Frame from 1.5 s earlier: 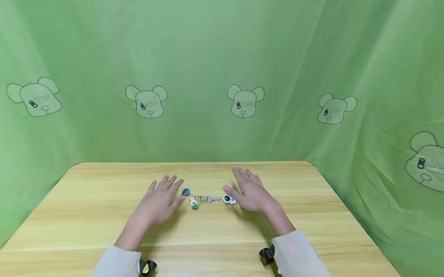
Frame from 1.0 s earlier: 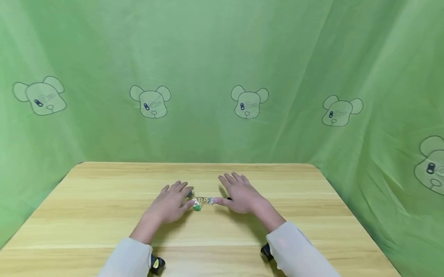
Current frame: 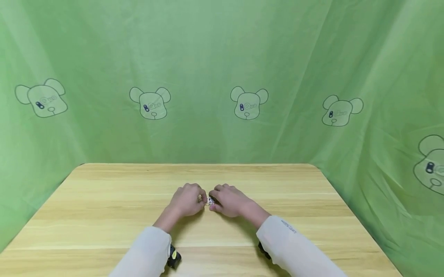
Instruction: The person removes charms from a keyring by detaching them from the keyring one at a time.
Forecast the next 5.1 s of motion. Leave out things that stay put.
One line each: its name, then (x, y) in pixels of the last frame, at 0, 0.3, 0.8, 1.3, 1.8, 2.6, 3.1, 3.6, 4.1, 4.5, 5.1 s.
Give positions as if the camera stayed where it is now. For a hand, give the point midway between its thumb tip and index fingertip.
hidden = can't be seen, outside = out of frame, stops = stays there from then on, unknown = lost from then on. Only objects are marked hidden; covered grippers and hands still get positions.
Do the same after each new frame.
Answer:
keyring with blue and green charms: (205, 199) (205, 200) (206, 200) (207, 199) (206, 194) (206, 189) (204, 179) (204, 171) (209, 173) (208, 175) (210, 170)
white astronaut charm: hidden hidden hidden hidden (225, 201) (211, 198) (209, 188) (207, 182) (213, 183) (209, 185) (214, 182)
left hand: (215, 202) (217, 204) (218, 203) (222, 203) (221, 193) (217, 177) (216, 164) (216, 158) (218, 159) (220, 161) (220, 158)
right hand: (221, 200) (222, 200) (223, 201) (225, 196) (227, 190) (221, 180) (219, 169) (219, 164) (222, 162) (224, 161) (225, 160)

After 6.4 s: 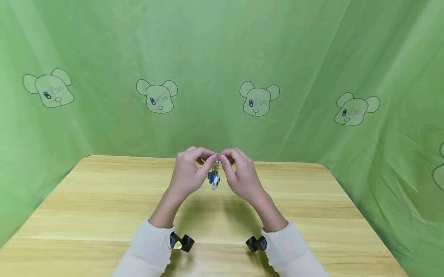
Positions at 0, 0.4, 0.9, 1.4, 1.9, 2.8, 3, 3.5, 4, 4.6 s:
left hand: (227, 156) (226, 154) (225, 155) (225, 155) (223, 152) (220, 150) (221, 151) (222, 152) stops

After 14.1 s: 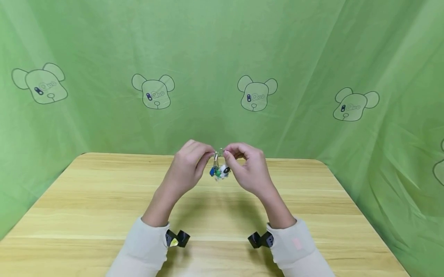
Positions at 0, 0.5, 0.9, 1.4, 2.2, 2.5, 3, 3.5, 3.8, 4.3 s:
white astronaut charm: (225, 171) (224, 169) (224, 168) (223, 176) (223, 174) (225, 172) (229, 168) (229, 172) (227, 182) (233, 179)
right hand: (235, 154) (235, 152) (237, 151) (234, 157) (234, 156) (236, 154) (240, 150) (241, 159) (240, 166) (248, 168)

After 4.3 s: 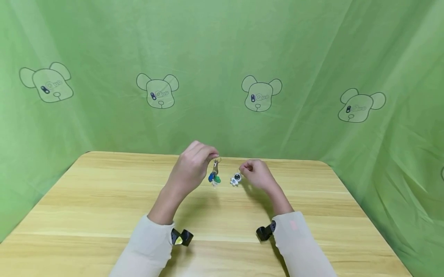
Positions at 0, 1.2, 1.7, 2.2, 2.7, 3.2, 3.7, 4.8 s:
keyring with blue and green charms: (215, 172) (215, 171) (216, 171) (218, 171) (223, 173) (226, 171) (226, 172) (223, 169)
right hand: (251, 169) (251, 156) (241, 161) (235, 160) (241, 161) (244, 158) stops

